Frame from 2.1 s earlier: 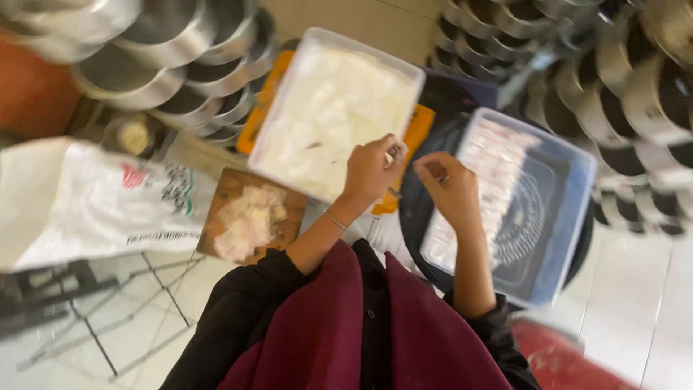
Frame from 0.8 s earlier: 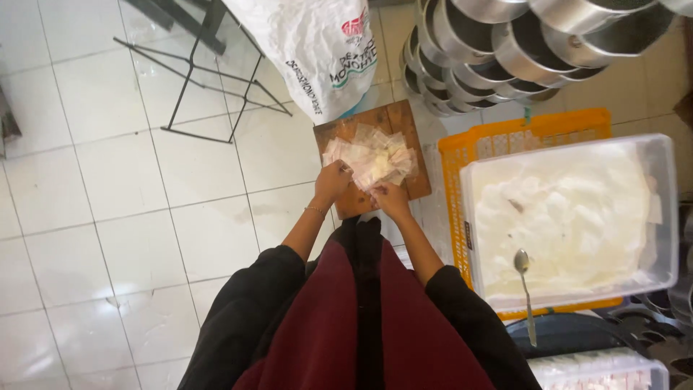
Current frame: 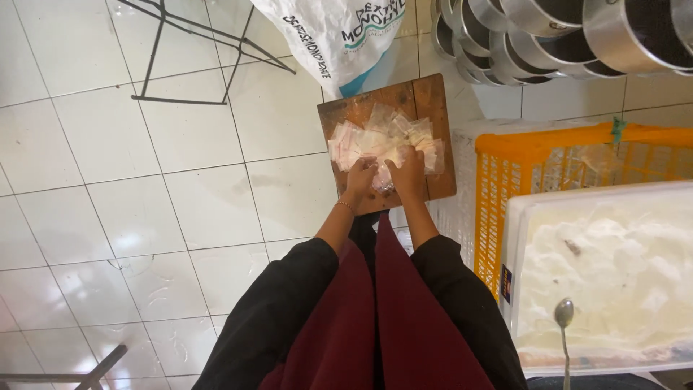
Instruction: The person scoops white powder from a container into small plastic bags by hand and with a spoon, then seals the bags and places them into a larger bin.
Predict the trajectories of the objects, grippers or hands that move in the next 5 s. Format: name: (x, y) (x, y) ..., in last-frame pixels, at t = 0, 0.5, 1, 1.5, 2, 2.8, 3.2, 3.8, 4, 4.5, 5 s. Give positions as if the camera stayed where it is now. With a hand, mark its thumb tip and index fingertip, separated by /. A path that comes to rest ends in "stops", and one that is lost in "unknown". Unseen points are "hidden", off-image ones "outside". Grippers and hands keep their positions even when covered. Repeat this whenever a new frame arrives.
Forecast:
small clear zip bag: hidden hidden (415, 156) (402, 172) (415, 229) outside outside outside outside outside outside
left hand: (378, 165)/(376, 158) (381, 164)/(380, 158) (375, 164)/(375, 160) (395, 171)/(399, 183) (417, 213)/(400, 185) outside outside outside outside outside outside
right hand: (386, 161)/(401, 151) (392, 156)/(402, 143) (401, 159)/(414, 144) (402, 176)/(418, 164) (422, 238)/(445, 224) outside outside outside outside outside outside

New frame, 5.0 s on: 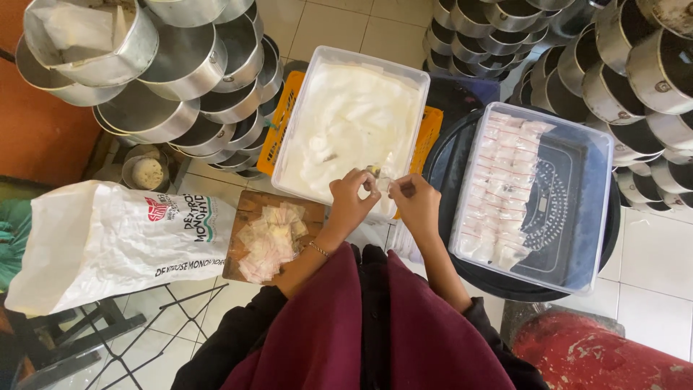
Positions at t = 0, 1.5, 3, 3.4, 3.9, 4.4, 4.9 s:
metal spoon: hidden (396, 179) (378, 184) (385, 174) (392, 168) (382, 157) (363, 156)
small clear zip bag: (382, 186) (350, 174) (313, 165) (321, 171) (331, 176) (343, 176) (344, 173)
left hand: (374, 188)/(373, 189) (363, 177)/(354, 162) (329, 164)/(313, 148) (337, 173)/(325, 160) (342, 182)/(335, 166) (354, 184)/(346, 161) (355, 181)/(344, 159)
right hand: (392, 187)/(395, 187) (408, 187)/(423, 172) (397, 168)/(387, 172) (421, 155)/(411, 160) (433, 149)/(422, 155) (403, 128)/(396, 138) (355, 137)/(358, 140)

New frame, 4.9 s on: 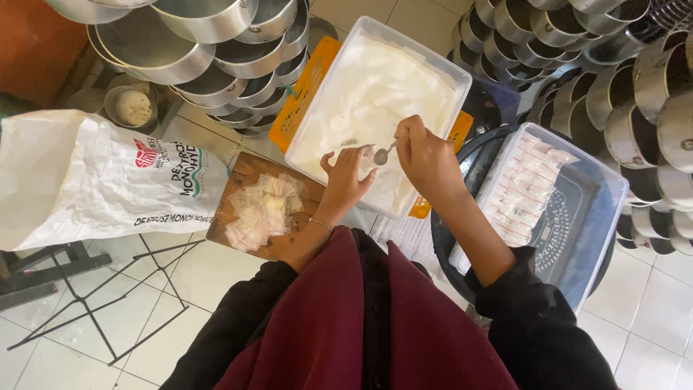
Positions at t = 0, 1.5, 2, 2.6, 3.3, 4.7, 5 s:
metal spoon: (391, 146) (413, 171) (409, 162) (391, 165) (415, 191) (437, 194) (437, 194)
small clear zip bag: (368, 160) (354, 169) (368, 172) (366, 169) (363, 165) (382, 173) (383, 175)
left hand: (378, 170)/(372, 146) (364, 179)/(357, 161) (375, 181)/(375, 156) (373, 179)/(372, 155) (381, 175)/(371, 151) (381, 165)/(379, 162) (380, 163)/(380, 163)
right hand: (403, 130)/(404, 134) (465, 169)/(452, 171) (449, 142)/(438, 150) (403, 147)/(403, 150) (436, 197)/(442, 191) (392, 166)/(394, 163) (393, 167)/(396, 166)

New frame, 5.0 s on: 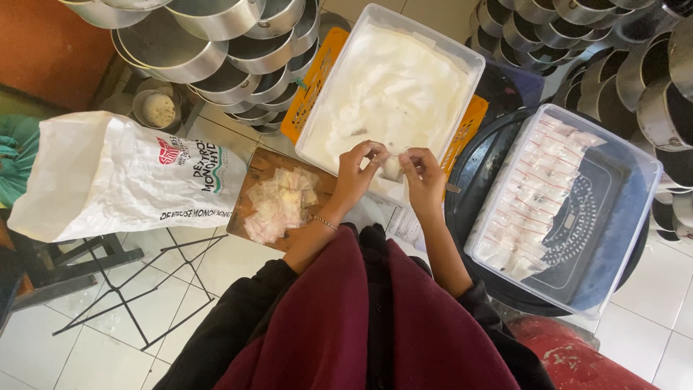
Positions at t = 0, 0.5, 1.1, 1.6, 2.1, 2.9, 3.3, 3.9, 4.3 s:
small clear zip bag: (392, 165) (395, 161) (393, 159) (408, 160) (479, 188) (580, 202) (598, 151) (585, 134) (580, 140)
left hand: (388, 152)/(388, 153) (394, 157)/(393, 154) (392, 151)/(390, 150) (406, 153)/(403, 153) (484, 176)/(475, 172) (572, 192)/(567, 185) (565, 161)/(576, 152) (557, 160)/(570, 139) (554, 160)/(568, 142)
right hand: (402, 156)/(405, 155) (397, 158)/(401, 157) (406, 153)/(406, 155) (419, 157)/(421, 159) (488, 188)/(491, 191) (593, 204)/(591, 208) (597, 154)/(596, 154) (575, 139)/(584, 136) (569, 146)/(577, 141)

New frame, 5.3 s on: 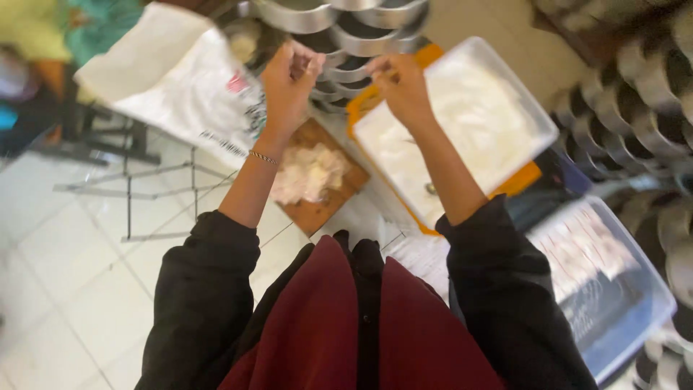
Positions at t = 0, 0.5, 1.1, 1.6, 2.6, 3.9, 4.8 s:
small clear zip bag: hidden hidden hidden (276, 169) (279, 161) (469, 199) (460, 193)
left hand: (320, 60)/(315, 62) (270, 162)/(267, 162) (282, 179)/(283, 179) (286, 175)/(283, 173) (280, 165)/(278, 164) (468, 200)/(463, 197) (462, 197)/(459, 190)
right hand: (377, 77)/(370, 72) (316, 151)/(309, 160) (296, 160)/(297, 157) (267, 152)/(264, 156) (280, 165)/(286, 159) (475, 202)/(481, 197) (465, 204)/(469, 194)

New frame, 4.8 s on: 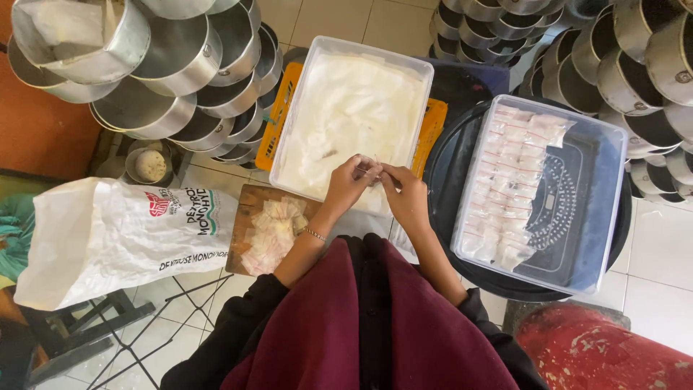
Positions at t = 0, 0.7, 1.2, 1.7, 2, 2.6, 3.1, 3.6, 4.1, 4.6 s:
small clear zip bag: (376, 170) (373, 175) (376, 175) (373, 173) (369, 173) (369, 173) (368, 175) (367, 176) (348, 169) (350, 165)
left hand: (381, 172)/(376, 167) (378, 172)/(374, 167) (379, 178)/(377, 170) (375, 181)/(366, 178) (374, 185)/(371, 147) (378, 185)/(376, 158) (381, 182)/(375, 160) (381, 181)/(376, 162) (366, 173)/(356, 152) (355, 168)/(355, 152)
right hand: (384, 177)/(382, 167) (376, 183)/(379, 170) (381, 180)/(380, 171) (384, 174)/(383, 174) (383, 173)/(383, 169) (381, 171)/(381, 161) (382, 169)/(381, 163) (382, 170)/(383, 160) (425, 175)/(436, 160) (417, 179)/(430, 164)

